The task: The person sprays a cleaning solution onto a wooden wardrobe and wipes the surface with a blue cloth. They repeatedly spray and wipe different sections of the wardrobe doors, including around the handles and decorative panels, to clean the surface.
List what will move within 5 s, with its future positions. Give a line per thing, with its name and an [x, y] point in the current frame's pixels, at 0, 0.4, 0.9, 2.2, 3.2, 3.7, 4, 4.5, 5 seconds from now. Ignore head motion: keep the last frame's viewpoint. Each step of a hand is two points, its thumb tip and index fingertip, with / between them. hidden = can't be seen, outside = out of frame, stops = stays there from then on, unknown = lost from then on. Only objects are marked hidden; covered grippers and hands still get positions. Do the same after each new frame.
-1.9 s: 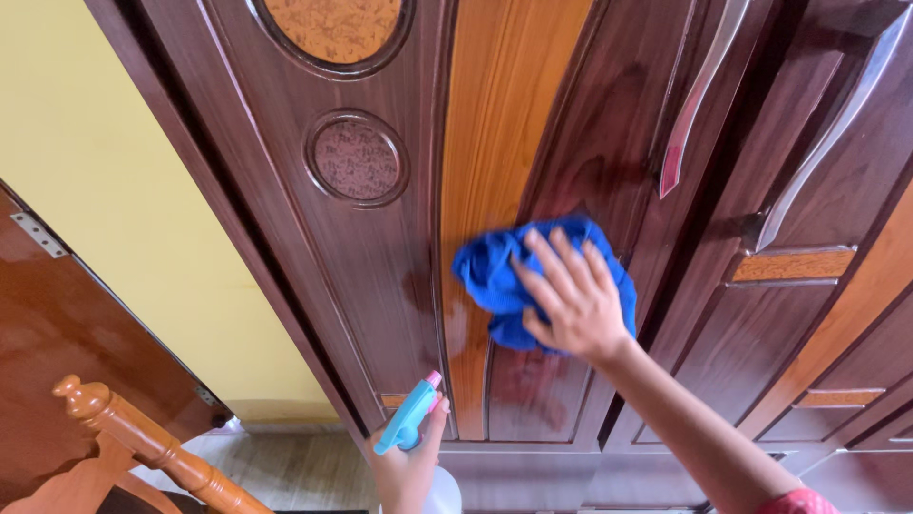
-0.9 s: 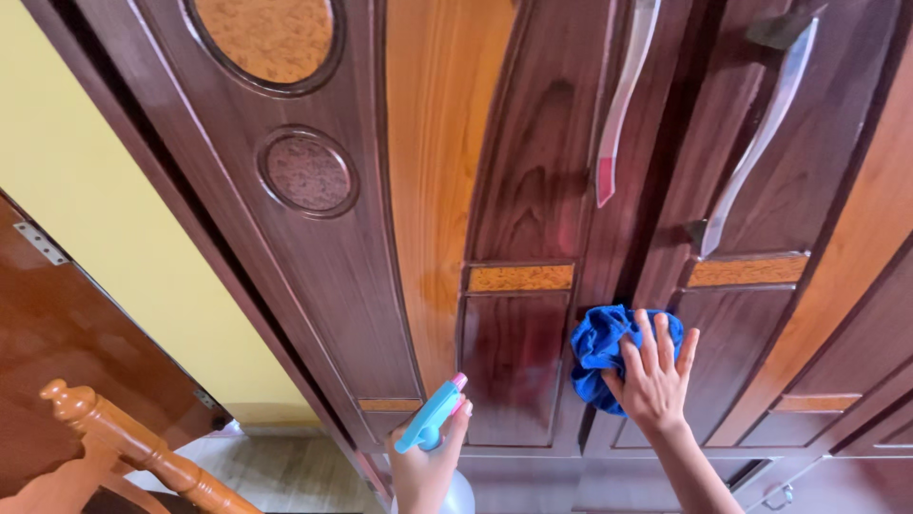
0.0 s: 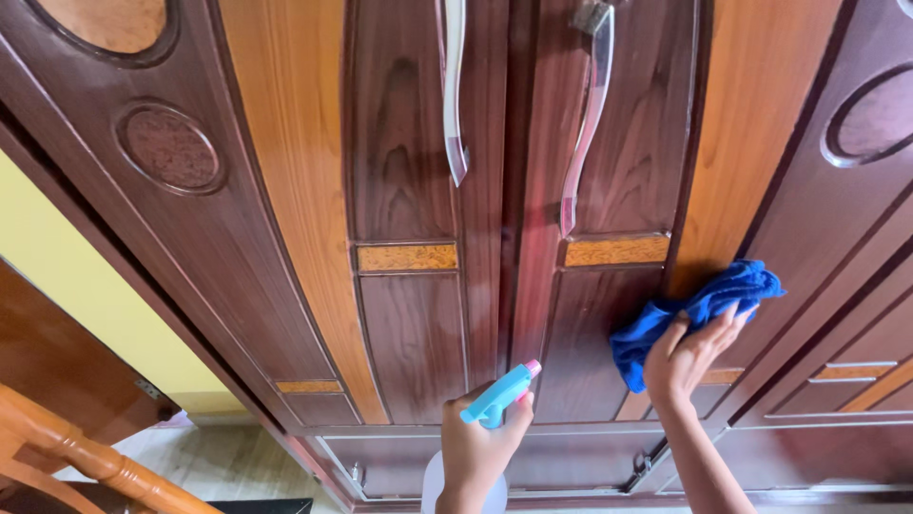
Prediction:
blue cloth: [692, 321] [654, 259] [581, 369] [721, 251] [766, 272] [826, 221] [783, 291] [686, 400] [725, 343]
spray bottle with blue and pink head: [475, 444] [477, 431] [442, 415] [554, 413] [520, 408] [519, 409] [522, 407] [530, 414] [536, 415]
left hand: [525, 393]/[519, 384] [523, 383]/[515, 374] [486, 376]/[479, 366] [593, 366]/[582, 346] [558, 369]/[549, 351] [559, 376]/[550, 352] [563, 374]/[555, 353] [577, 383]/[569, 368] [579, 380]/[568, 356]
right hand: [682, 318]/[739, 297] [626, 273]/[651, 234] [565, 394]/[558, 372] [686, 266]/[721, 231] [748, 249]/[835, 234] [816, 195]/outside [771, 280]/[848, 272] [705, 384]/[738, 402] [735, 324]/[798, 326]

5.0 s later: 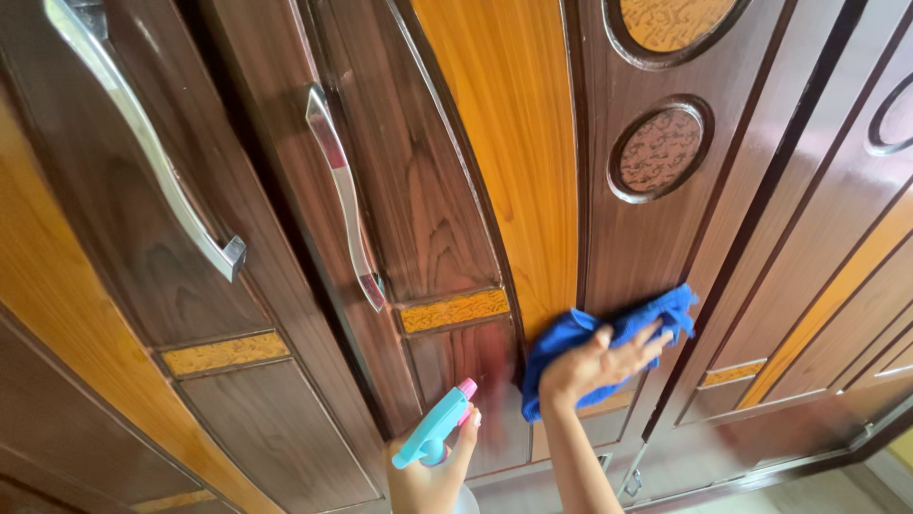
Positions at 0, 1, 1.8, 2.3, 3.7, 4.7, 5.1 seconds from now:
blue cloth: [605, 347] [571, 286] [574, 415] [596, 372] [628, 325] [582, 406] [531, 422]
spray bottle with blue and pink head: [435, 465] [394, 464] [374, 470] [372, 472] [410, 484] [394, 501] [383, 513]
left hand: [473, 418]/[460, 395] [434, 420]/[423, 396] [417, 439]/[410, 415] [416, 438]/[406, 413] [450, 444]/[441, 424] [429, 450]/[415, 425] [416, 454]/[405, 435]
right hand: [609, 328]/[661, 318] [541, 280]/[609, 251] [570, 401]/[613, 404] [605, 347]/[650, 352] [624, 322]/[662, 303] [609, 391]/[610, 409] [549, 389]/[536, 399]

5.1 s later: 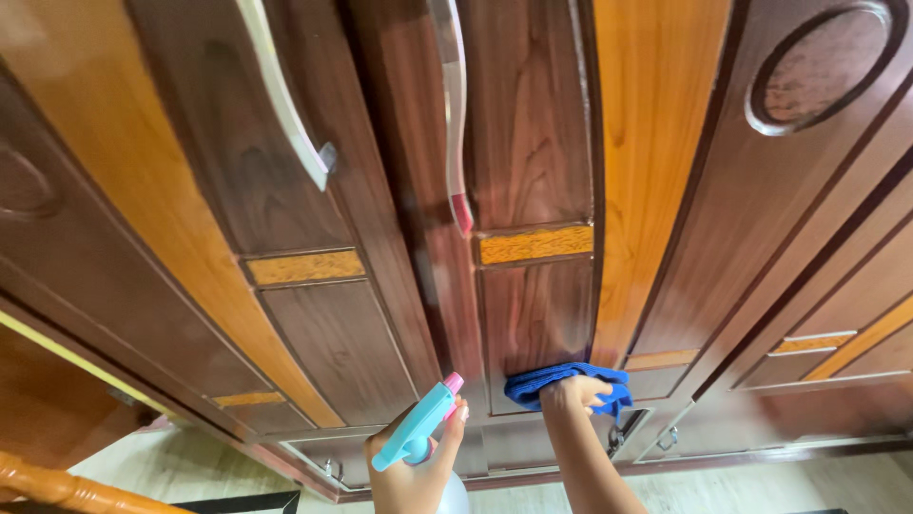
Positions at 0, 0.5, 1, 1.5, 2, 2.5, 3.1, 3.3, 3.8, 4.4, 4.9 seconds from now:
blue cloth: [569, 387] [552, 333] [628, 201] [674, 128] [632, 270] [615, 341] [721, 179] [752, 59] [694, 116] [664, 146] [640, 147]
spray bottle with blue and pink head: [422, 464] [418, 448] [415, 436] [427, 410] [427, 411] [423, 412] [471, 325] [478, 322] [472, 320] [468, 327] [460, 331]
left hand: [460, 409]/[449, 389] [461, 389]/[452, 369] [457, 375]/[449, 351] [466, 361]/[458, 340] [470, 370]/[460, 344] [470, 367]/[461, 343] [531, 252]/[526, 223] [538, 246]/[532, 211] [528, 250]/[521, 219] [521, 254]/[515, 225] [513, 248]/[508, 216]
right hand: [593, 357]/[576, 365] [583, 295]/[563, 308] [668, 154]/[716, 182] [632, 115]/[733, 70] [609, 257]/[680, 245] [612, 323]/[664, 322] [682, 161]/[761, 118] [687, 65]/outside [607, 139]/[656, 58] [618, 150]/[723, 64] [543, 161]/[619, 66]

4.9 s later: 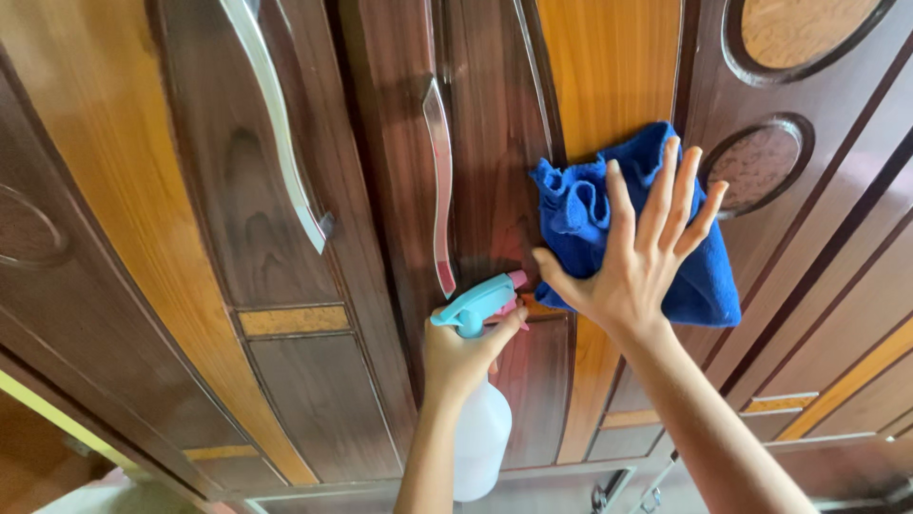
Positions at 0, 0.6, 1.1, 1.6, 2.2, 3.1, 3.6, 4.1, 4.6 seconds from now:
blue cloth: [636, 228] [608, 367] [655, 328] [761, 103] [725, 216] [667, 359] [798, 113] [721, 137] [626, 320]
spray bottle with blue and pink head: [469, 385] [469, 395] [486, 421] [507, 435] [528, 428] [536, 413] [501, 412] [522, 391] [498, 396]
left hand: [521, 309]/[517, 279] [512, 319]/[503, 308] [528, 340]/[515, 328] [552, 350]/[537, 337] [573, 345]/[557, 335] [579, 333]/[566, 325] [551, 329]/[542, 302] [572, 308]/[560, 273] [546, 304]/[525, 288]
right hand: [550, 233]/[617, 162] [552, 390]/[555, 347] [596, 353]/[592, 304] [680, 138]/[702, 51] [643, 251]/[657, 187] [621, 379]/[616, 340] [770, 137]/[830, 46] [630, 171]/[651, 85] [572, 352]/[556, 309]

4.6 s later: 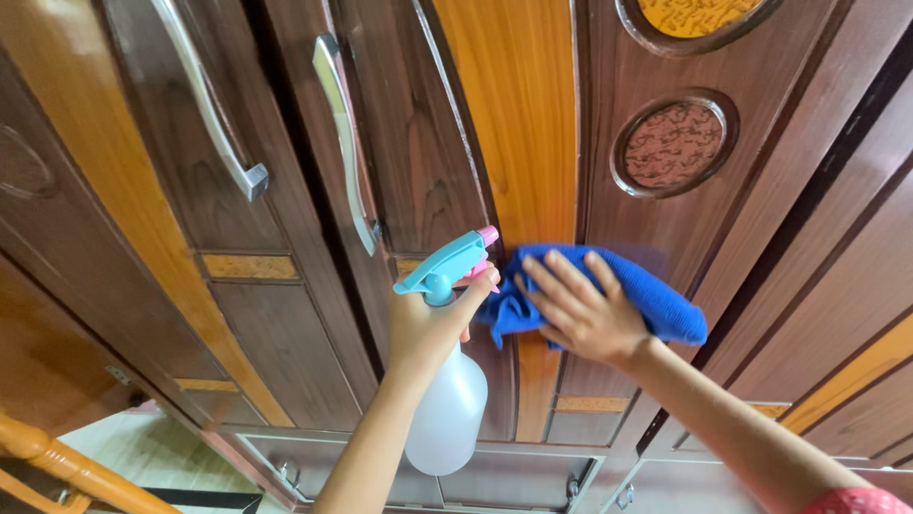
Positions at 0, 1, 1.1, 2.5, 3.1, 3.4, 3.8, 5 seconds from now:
blue cloth: [593, 298] [727, 98] [722, 98] [608, 377] [779, 207] [887, 231] outside [631, 3]
spray bottle with blue and pink head: [442, 353] [427, 371] [432, 365] [467, 365] [482, 359] [508, 367] [550, 379] [423, 307]
left hand: [493, 273]/[483, 258] [473, 289]/[462, 271] [479, 286]/[468, 266] [522, 289]/[512, 274] [537, 296]/[531, 264] [562, 314]/[555, 281] [618, 316]/[612, 286] [483, 232]/[483, 219]
right hand: [541, 325]/[524, 282] [638, 146]/[652, 65] [634, 126]/[652, 47] [570, 403]/[548, 368] [736, 199]/[808, 150] [879, 213]/outside outside outside

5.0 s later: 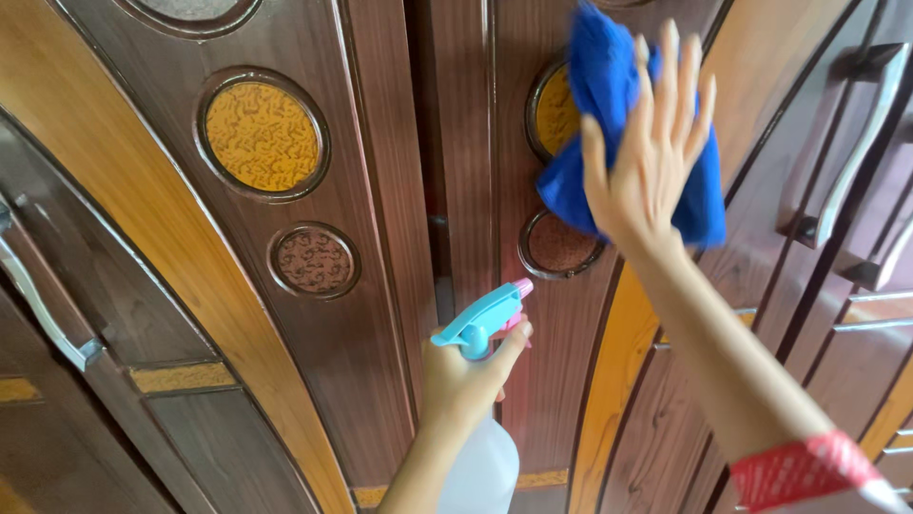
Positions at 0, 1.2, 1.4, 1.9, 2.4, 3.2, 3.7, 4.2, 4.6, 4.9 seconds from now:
blue cloth: [635, 136] [558, 388] [599, 339] [631, 291] [599, 305] [616, 265] [602, 397] [681, 350] [647, 315] [672, 129]
spray bottle with blue and pink head: [472, 403] [438, 407] [436, 401] [441, 406] [460, 407] [448, 420] [439, 438] [454, 422] [464, 349] [465, 312]
left hand: [526, 326]/[520, 312] [486, 327]/[484, 311] [485, 334]/[479, 301] [494, 332]/[491, 297] [512, 336]/[513, 326] [500, 341]/[496, 305] [492, 358]/[491, 338] [529, 339]/[532, 305] [537, 258]/[544, 215] [527, 221]/[529, 186]
right hand: [591, 130]/[648, 58] [519, 398]/[526, 353] [553, 343]/[571, 296] [593, 285]/[632, 231] [560, 298]/[590, 248] [603, 245]/[663, 216] [587, 375]/[638, 367] [672, 330]/[744, 330] [641, 286]/[708, 274] [664, 102]/[741, 69]

